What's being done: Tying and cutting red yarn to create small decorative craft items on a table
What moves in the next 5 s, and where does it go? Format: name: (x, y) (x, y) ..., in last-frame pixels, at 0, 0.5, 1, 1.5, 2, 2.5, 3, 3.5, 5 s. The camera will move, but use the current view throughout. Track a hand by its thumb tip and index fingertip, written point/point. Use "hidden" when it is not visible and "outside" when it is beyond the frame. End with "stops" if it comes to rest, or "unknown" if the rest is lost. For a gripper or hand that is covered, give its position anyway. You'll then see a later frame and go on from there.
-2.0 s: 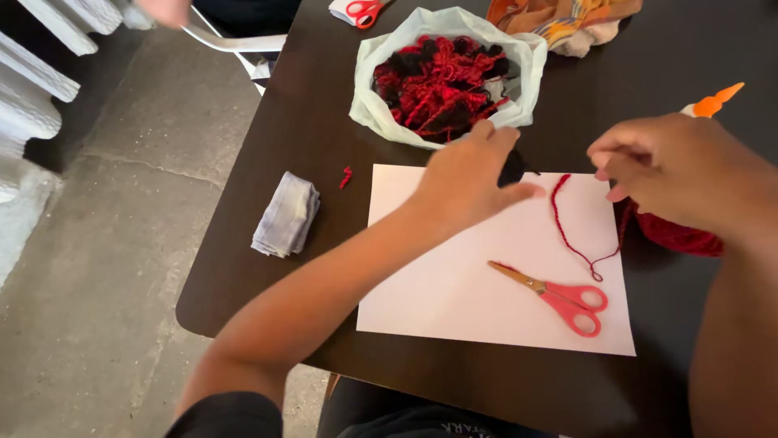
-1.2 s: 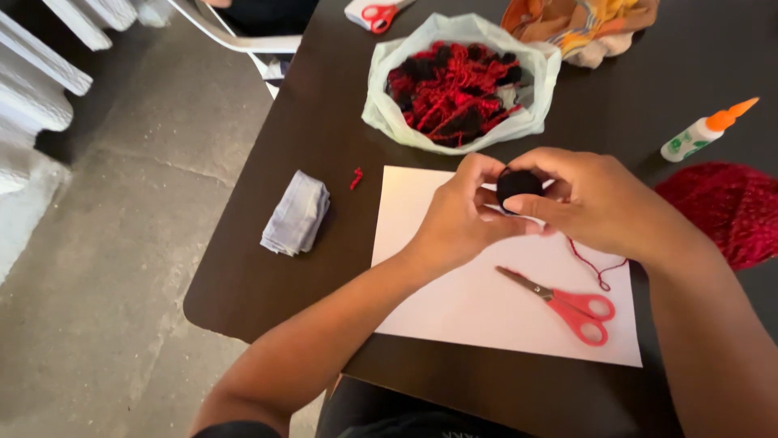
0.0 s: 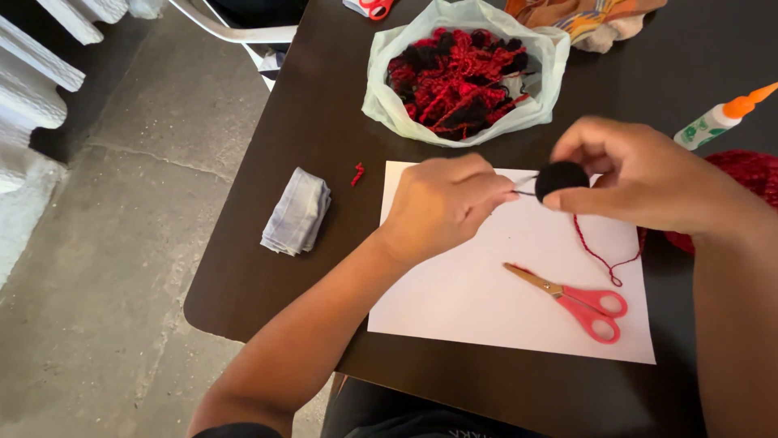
small black yarn ball: (562, 184) (574, 175) hidden hidden hidden (487, 214) stops
looped length of black yarn: (523, 190) (472, 181) (484, 208) (537, 254) (479, 181) (520, 184) (494, 158) (516, 193) (510, 184)
left hand: (511, 188)/(510, 190) (467, 166)/(466, 170) (489, 166)/(487, 177) (531, 262)/(538, 252) (475, 149)/(488, 127) (509, 205)/(527, 178) (502, 185)/(517, 146) (499, 216)/(541, 181) (501, 214)/(532, 173)
right hand: (551, 201)/(554, 174) (593, 198)/(547, 175) (496, 222)/(476, 194) (473, 254)/(479, 221) (567, 172)/(550, 146) (552, 141)/(549, 140) (504, 162)/(493, 174) (533, 139)/(527, 150) (519, 169)/(517, 166)

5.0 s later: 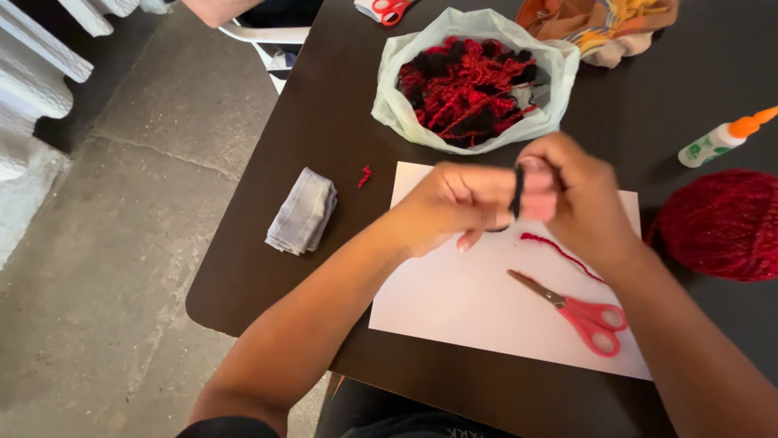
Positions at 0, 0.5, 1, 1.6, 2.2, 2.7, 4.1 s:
looped length of black yarn: (518, 192) (503, 168) (492, 154) (499, 158) (508, 160) (465, 144) (478, 161)
left hand: (509, 222)/(541, 183) (480, 187)/(517, 165) (501, 189)/(516, 135) (480, 183)/(492, 184) (489, 163)/(508, 182) (457, 135)/(476, 150) (479, 137)/(494, 134)
right hand: (527, 178)/(525, 175) (515, 176)/(511, 180) (501, 186)/(502, 212) (520, 179)/(507, 175) (531, 176)/(523, 186) (595, 346)/(603, 326) (497, 201)/(491, 206)

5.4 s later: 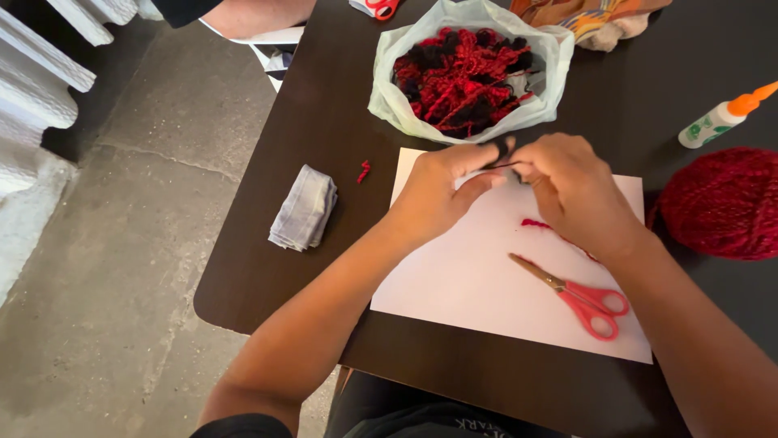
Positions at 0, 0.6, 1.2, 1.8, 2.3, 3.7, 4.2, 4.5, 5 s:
pink-handled scissors: (575, 293) (570, 295) (571, 302) (505, 223) (594, 184) (592, 219) stops
looped length of black yarn: (500, 152) (458, 176) (456, 181) (478, 189) (482, 154) (454, 132) (482, 177) (504, 182) (501, 184)
left hand: (500, 177)/(487, 176) (467, 156)/(473, 176) (469, 158)/(463, 184) (494, 168)/(485, 195) (473, 148)/(475, 169) (445, 126)/(446, 150) (487, 150)/(493, 166) (502, 169)/(508, 187) (504, 161)/(514, 179)
right hand: (542, 170)/(514, 168) (590, 331)/(595, 307) (596, 323)/(605, 314) (530, 255)/(509, 282) (597, 222)/(631, 238) (511, 203)/(498, 147) (573, 148)/(566, 165) (571, 130)/(553, 139) (532, 161)/(523, 163)

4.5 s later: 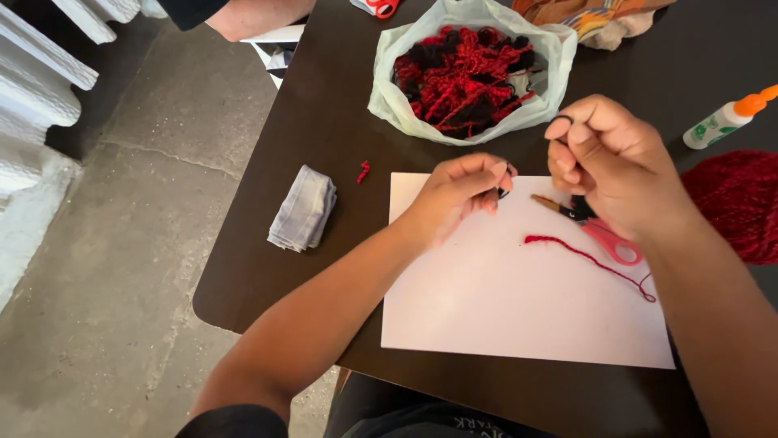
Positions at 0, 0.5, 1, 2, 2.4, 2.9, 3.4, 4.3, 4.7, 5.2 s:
looped length of black yarn: (503, 183) (501, 185) (508, 191) (506, 178) (504, 178) (513, 182) (504, 180) (494, 174) (478, 169) (474, 163)
left hand: (501, 170)/(507, 188) (503, 161)/(513, 180) (507, 163)/(517, 184) (502, 151)/(516, 159) (495, 149)/(511, 160) (502, 159)/(507, 177) (499, 155)/(514, 167) (491, 149)/(507, 159) (493, 165)/(492, 163) (487, 161)/(486, 160)
right hand: (572, 130)/(553, 140) (533, 162)/(523, 163) (525, 194)/(498, 147) (483, 191)/(518, 157) (480, 206)/(513, 157) (485, 195)/(505, 180) (522, 164)/(524, 177) (540, 159)/(537, 163) (542, 158)/(537, 163) (525, 172)/(522, 176)

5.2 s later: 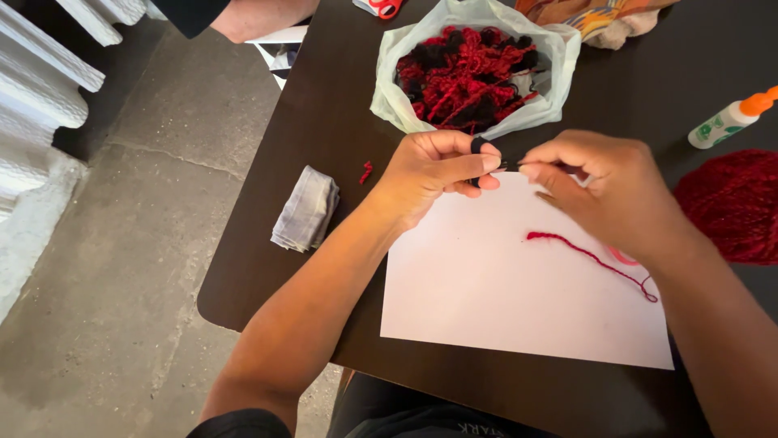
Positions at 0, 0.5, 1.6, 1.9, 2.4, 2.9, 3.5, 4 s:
pink-handled scissors: (614, 247) (614, 247) (589, 228) (579, 232) (538, 229) (570, 220) (583, 257) (574, 258)
looped length of black yarn: (478, 162) (468, 144) (452, 132) (454, 131) (470, 139) (471, 143) (484, 160) (486, 167)
left hand: (492, 160)/(491, 158) (482, 154)/(463, 166) (468, 135)/(466, 130) (470, 136)/(470, 131) (489, 147)/(488, 142) (487, 148)/(488, 145) (499, 162)/(476, 184) (498, 165)/(496, 180)
right hand: (529, 171)/(527, 175) (641, 237)/(658, 258) (625, 249)/(644, 254) (615, 250)/(633, 251) (561, 260)/(512, 291) (578, 261)/(587, 264) (631, 271)/(639, 289) (569, 171)/(546, 162)

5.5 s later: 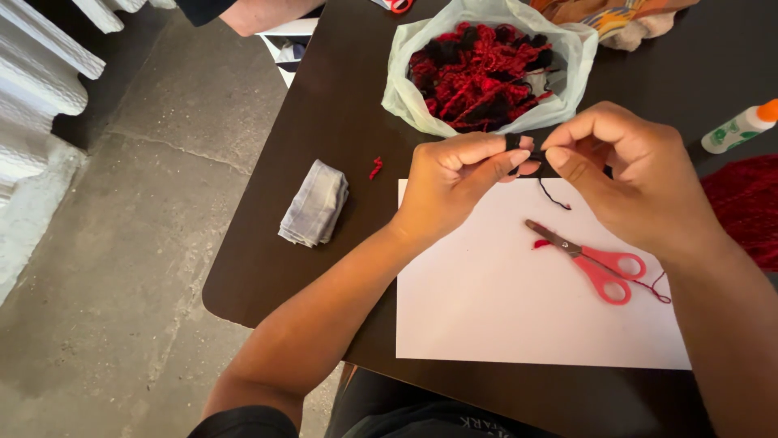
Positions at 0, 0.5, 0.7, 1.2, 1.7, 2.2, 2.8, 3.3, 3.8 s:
looped length of black yarn: (513, 153) (512, 161) (513, 155) (509, 145) (513, 149) (512, 168) (517, 173) (520, 205) (527, 190)
left hand: (518, 156)/(495, 184) (520, 156)/(520, 175) (518, 157)/(523, 168) (512, 152)/(512, 158) (518, 158)/(528, 158) (523, 157)/(524, 174) (507, 185)/(538, 162) (514, 209)/(536, 205) (513, 205)/(515, 164)
right hand: (549, 153)/(548, 152) (559, 163)/(564, 182) (571, 148)/(562, 172) (550, 156)/(541, 160) (535, 157)/(540, 160) (552, 169)/(560, 172) (565, 150)/(563, 142) (533, 196)/(529, 190) (542, 193)/(521, 170)

